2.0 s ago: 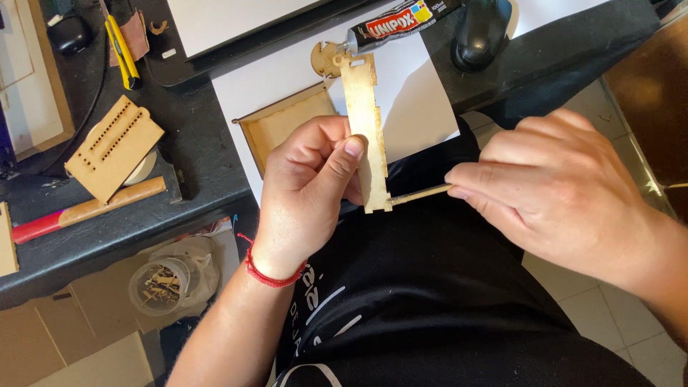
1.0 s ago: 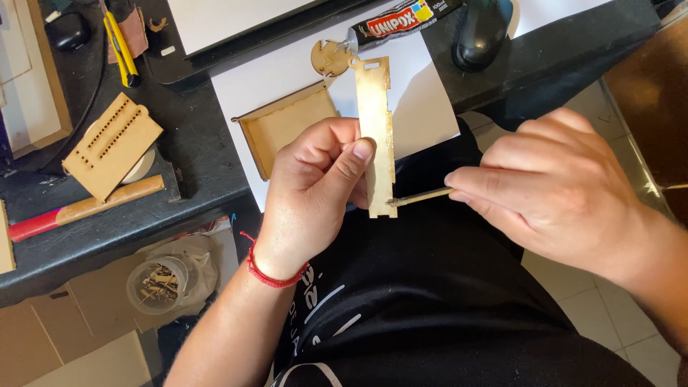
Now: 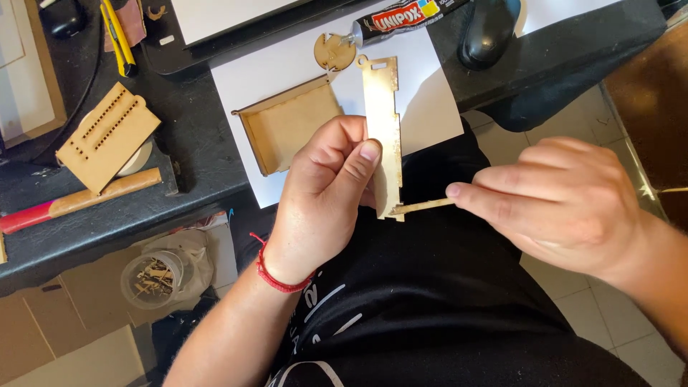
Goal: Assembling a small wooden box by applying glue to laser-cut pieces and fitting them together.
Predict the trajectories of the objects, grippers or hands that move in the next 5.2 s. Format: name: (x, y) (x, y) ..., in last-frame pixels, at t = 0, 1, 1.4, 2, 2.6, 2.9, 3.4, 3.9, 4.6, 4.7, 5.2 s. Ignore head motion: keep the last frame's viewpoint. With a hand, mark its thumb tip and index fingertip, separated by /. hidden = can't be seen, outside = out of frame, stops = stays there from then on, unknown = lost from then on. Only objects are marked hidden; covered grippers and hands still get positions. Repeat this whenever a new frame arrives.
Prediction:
long notched wooden side panel: (384, 138) (384, 139) (385, 142) (387, 154) (401, 169) (409, 177) (410, 192) (405, 200) (407, 211) stops
thin wooden glue stick: (439, 203) (448, 205) (448, 195) (443, 212) (454, 212) (478, 195) (473, 168) (476, 154) (473, 166) (472, 171) (473, 195)
left hand: (373, 143)/(379, 158) (374, 146)/(381, 158) (372, 147)/(382, 159) (376, 155)/(398, 150) (393, 165)/(413, 163) (398, 170)/(421, 168) (399, 190)/(421, 185) (397, 194)/(417, 191) (400, 204)/(423, 207) stops
right hand: (459, 192)/(454, 191) (467, 193)/(477, 194) (463, 191)/(469, 183) (459, 208)/(470, 209) (474, 199)/(478, 203) (493, 185)/(513, 194) (479, 167)/(494, 162) (482, 146)/(493, 145) (481, 171)/(494, 158) (477, 175)/(492, 163) (488, 201)/(495, 186)

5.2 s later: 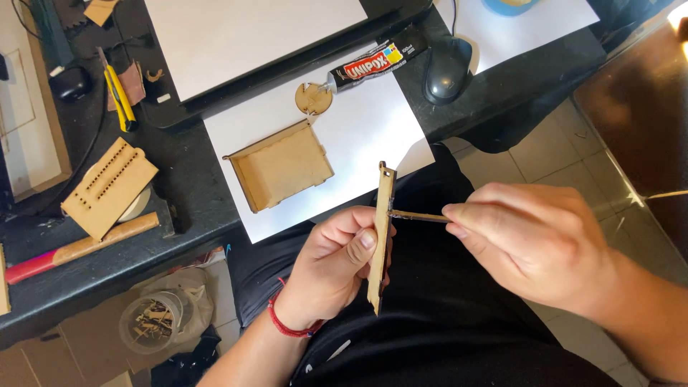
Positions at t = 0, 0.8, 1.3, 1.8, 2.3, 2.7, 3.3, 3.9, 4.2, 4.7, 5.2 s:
long notched wooden side panel: (381, 238) (374, 221) (350, 189) (353, 193) (358, 198) (359, 198) (359, 198) (359, 200) (341, 198) (340, 195) (336, 195)
thin wooden glue stick: (434, 218) (437, 230) (428, 238) (414, 229) (402, 231) (408, 240) (408, 238) (402, 231) (412, 223) (408, 236) (396, 234)
left hand: (373, 234)/(393, 230) (364, 224)/(378, 224) (341, 200)/(346, 204) (343, 200)/(354, 205) (349, 202)/(363, 201) (348, 205)/(360, 205) (348, 208)/(356, 216) (348, 210)/(355, 219) (332, 208)/(348, 197) (331, 205)/(346, 198) (329, 207)/(343, 194)
right hand: (448, 223)/(451, 209) (460, 221)/(451, 234) (449, 235)/(449, 233) (430, 224)/(423, 219) (413, 225)/(411, 222) (428, 232)/(422, 230) (440, 223)/(428, 223) (437, 205)/(431, 217) (438, 210)/(436, 210) (444, 217)/(439, 223) (423, 215)/(420, 221)

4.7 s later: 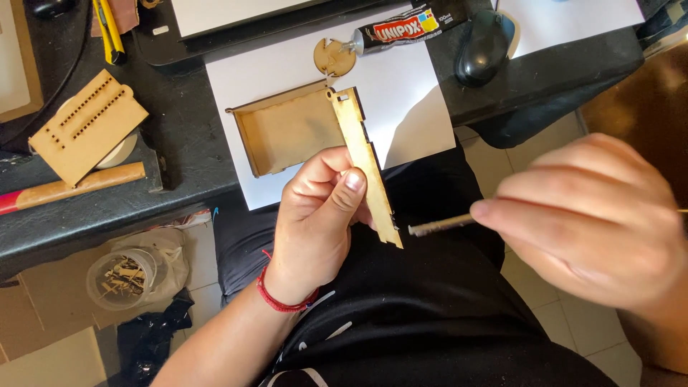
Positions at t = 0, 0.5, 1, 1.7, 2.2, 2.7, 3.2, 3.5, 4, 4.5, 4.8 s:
long notched wooden side panel: (368, 167) (366, 166) (371, 164) (349, 149) (338, 147) (345, 155) (226, 149) (241, 137) (276, 131) (332, 188) (323, 188)
thin wooden glue stick: (454, 221) (440, 216) (438, 217) (443, 220) (440, 216) (435, 125) (382, 78) (374, 67) (392, 67) stops
left hand: (358, 176)/(372, 171) (358, 179)/(371, 166) (361, 177)/(374, 171) (341, 168)/(351, 161) (329, 158)/(340, 165) (331, 165)/(343, 165) (221, 164)/(224, 151) (231, 149)/(233, 145) (270, 147)/(266, 148) (327, 206)/(336, 197) (293, 230)/(281, 229)
right hand: (487, 205)/(483, 210) (461, 200)/(459, 206) (461, 194)/(458, 209) (461, 221)/(458, 215) (451, 218)/(447, 211) (453, 136)/(445, 127) (391, 77)/(386, 73) (383, 67)/(377, 62) (387, 92)/(381, 95) (365, 184)/(367, 196) (347, 182)/(358, 204)

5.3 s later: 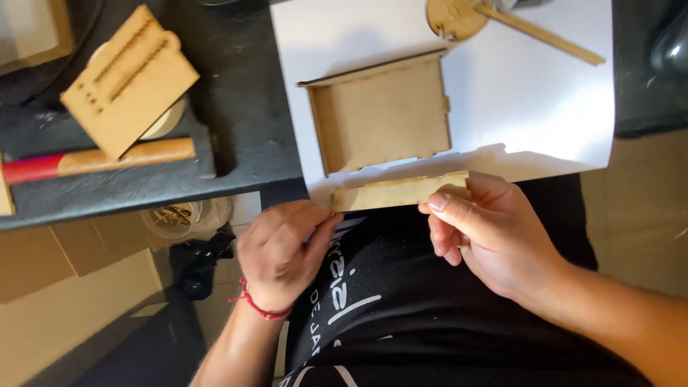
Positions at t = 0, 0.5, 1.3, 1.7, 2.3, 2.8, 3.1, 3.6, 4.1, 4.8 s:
long notched wooden side panel: (400, 191) (392, 179) (386, 170) (381, 172) (378, 168) (375, 160) (374, 154) (376, 151) (375, 145) (380, 165)
partly assembled wooden box: (380, 113) (380, 113) (380, 113) (380, 113) (380, 113) (377, 103) (377, 102) (379, 100) (378, 94) (373, 117)
short notched wooden side panel: (319, 129) (319, 129) (319, 129) (319, 129) (319, 129) (320, 109) (320, 107) (321, 104) (323, 102) (320, 117)
left hand: (337, 215)/(330, 211) (326, 202)/(321, 205) (324, 194)/(319, 193) (324, 196)/(319, 195) (325, 186)/(316, 155) (335, 173)/(325, 138) (333, 163)/(324, 138) (330, 152)/(325, 130) (323, 134)/(322, 132) (317, 166)/(320, 154)
right hand: (429, 197)/(434, 229) (440, 190)/(420, 208) (428, 183)/(443, 173) (431, 164)/(439, 171) (425, 160)/(432, 163) (423, 158)/(434, 158) (425, 148)/(434, 150) (426, 136)/(434, 146) (417, 151)/(434, 145) (380, 118)/(368, 56)

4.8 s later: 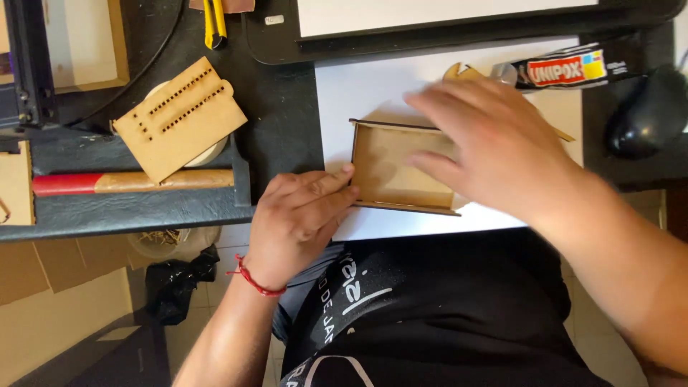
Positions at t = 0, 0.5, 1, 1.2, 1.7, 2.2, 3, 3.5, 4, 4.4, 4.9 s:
long notched wooden side panel: (406, 205) (378, 246) hidden hidden hidden hidden hidden hidden (551, 343) (571, 256) (616, 275)
partly assembled wooden box: (403, 166) (407, 199) (463, 305) (469, 322) (492, 356) (487, 313) (495, 311) (510, 319) (512, 265) (514, 206) (552, 267)
short notched wooden side panel: (355, 161) (369, 179) (388, 291) (402, 301) (439, 336) (435, 294) (442, 299) (452, 334) (437, 286) (368, 182) (373, 161)
left hand: (350, 202)/(357, 192) (333, 231)/(323, 204) (372, 302)/(382, 280) (405, 324)/(396, 286) (450, 360)/(429, 319) (427, 294)/(420, 271) (444, 322)/(456, 234) (444, 375)/(472, 263) (416, 292)/(441, 206) (349, 131)/(371, 117) (392, 119)/(371, 101)
right hand: (409, 167)/(403, 118) (449, 181)/(448, 154) (488, 317)/(495, 297) (483, 371)/(501, 343) outside (515, 376)/(524, 349) (528, 364)/(534, 334) outside/(566, 353) (587, 309)/(573, 269) (637, 166)/(603, 150) (675, 196)/(610, 185)

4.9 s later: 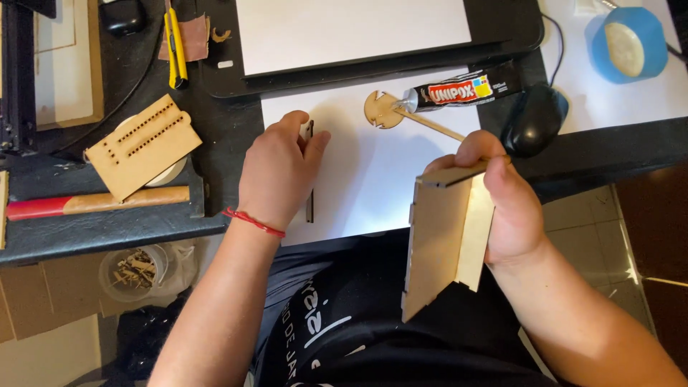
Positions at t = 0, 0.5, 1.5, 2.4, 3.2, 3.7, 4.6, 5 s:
long notched wooden side panel: (476, 232) (493, 252) (462, 292) (454, 295) (459, 299) (461, 300) (458, 269) (460, 223)
partly assembled wooden box: (443, 239) (474, 260) (450, 314) (450, 331) (453, 331) (450, 328) (422, 236) (424, 201)
left hand: (321, 136)/(307, 124) (327, 141)/(309, 131) (419, 325)/(394, 286) (410, 353)/(400, 325) (411, 352)/(401, 324) (415, 356)/(392, 308) (419, 344)/(417, 336) (292, 198)/(279, 208)
right hand: (497, 164)/(463, 164) (494, 178)/(466, 193) (432, 215)/(406, 230) (419, 232)/(419, 251) (424, 229)/(421, 251) (428, 231)/(423, 253) (496, 230)/(483, 193) (465, 145)/(458, 147)

